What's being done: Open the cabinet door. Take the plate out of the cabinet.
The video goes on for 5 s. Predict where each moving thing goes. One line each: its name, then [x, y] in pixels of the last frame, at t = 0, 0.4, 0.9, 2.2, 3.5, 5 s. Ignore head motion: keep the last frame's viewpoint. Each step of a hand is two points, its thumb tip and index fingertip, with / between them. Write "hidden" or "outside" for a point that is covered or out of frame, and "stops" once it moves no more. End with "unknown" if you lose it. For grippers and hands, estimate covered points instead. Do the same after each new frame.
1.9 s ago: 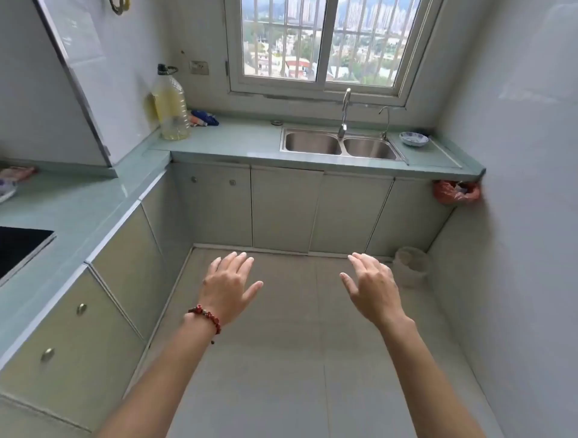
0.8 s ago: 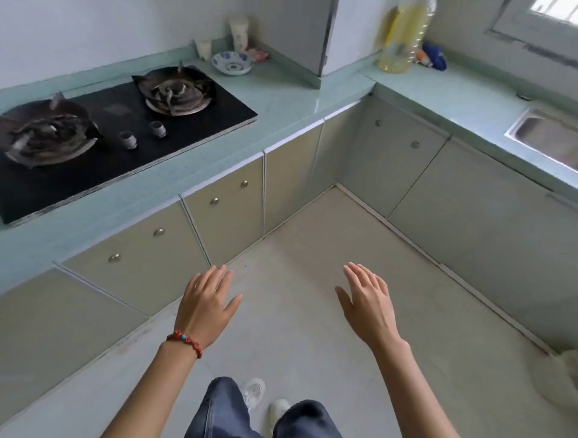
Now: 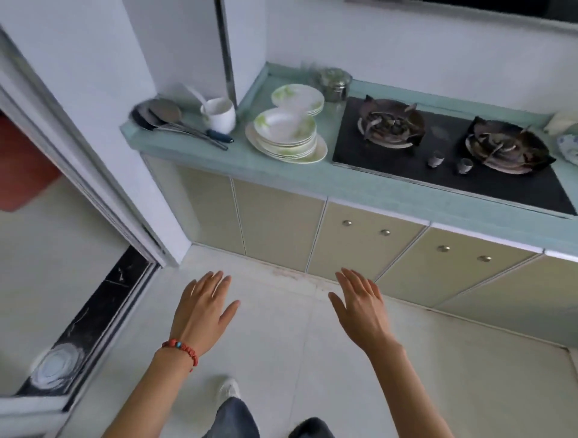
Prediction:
pale green cabinet door: [206, 210] [206, 210] [206, 210] [216, 211] [161, 221] [151, 256]
pale green cabinet door: [278, 226] [278, 226] [278, 226] [288, 222] [296, 253] [355, 317]
left hand: [240, 287]/[223, 294] [161, 242]/[159, 244] [179, 184]/[179, 194] [213, 177]/[210, 171] [131, 215]/[130, 216] [168, 232]/[170, 217]
right hand: [330, 290]/[337, 268] [248, 247]/[257, 231] [245, 204]/[253, 194] [232, 184]/[233, 179] [247, 247]/[243, 252] [242, 249]/[255, 241]

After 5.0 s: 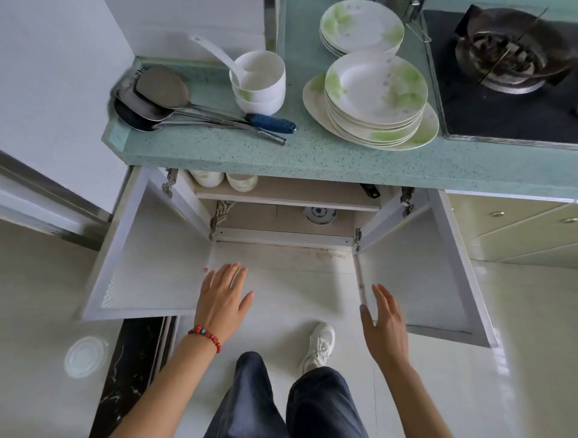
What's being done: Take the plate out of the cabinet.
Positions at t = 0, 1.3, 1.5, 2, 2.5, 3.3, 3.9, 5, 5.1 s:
blue and white floral plate: [321, 212] [321, 212] [321, 212] [317, 212] [316, 218] [289, 242] [278, 263] [339, 293] [353, 297]
left hand: [246, 299]/[240, 274] [299, 232]/[291, 226] [300, 227]/[296, 218] [304, 210]/[305, 208] [302, 219]/[303, 212] [275, 251]/[274, 242] [264, 275]/[262, 265] [300, 312]/[300, 292] [306, 314]/[308, 292]
right hand: [363, 305]/[374, 285] [333, 239]/[337, 231] [333, 231]/[337, 224] [332, 214]/[334, 211] [331, 223]/[329, 223] [307, 245]/[305, 240] [301, 265]/[297, 259] [367, 296]/[362, 287] [380, 301]/[377, 294]

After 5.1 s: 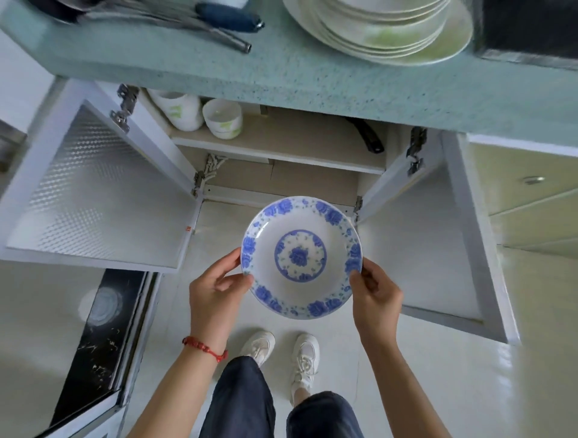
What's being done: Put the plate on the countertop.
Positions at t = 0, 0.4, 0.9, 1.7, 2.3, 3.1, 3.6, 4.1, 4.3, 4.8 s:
blue and white floral plate: [301, 256] [362, 297] outside hidden hidden hidden hidden hidden hidden outside
left hand: [252, 277]/[250, 249] [283, 284]/[301, 251] [389, 424]/[435, 397] outside unknown
right hand: [353, 270]/[347, 260] [411, 332]/[409, 316] outside unknown

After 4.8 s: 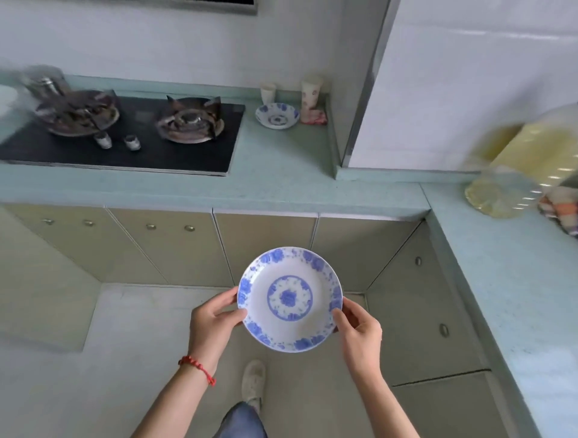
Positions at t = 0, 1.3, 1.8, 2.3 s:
blue and white floral plate: [290, 299] [281, 167] [277, 164] [278, 147]
left hand: [244, 312]/[244, 285] [257, 174]/[257, 158] [254, 170]/[253, 158] [257, 153]/[256, 145]
right hand: [336, 314]/[328, 300] [306, 172]/[303, 173] [300, 168]/[298, 170] [299, 152]/[296, 153]

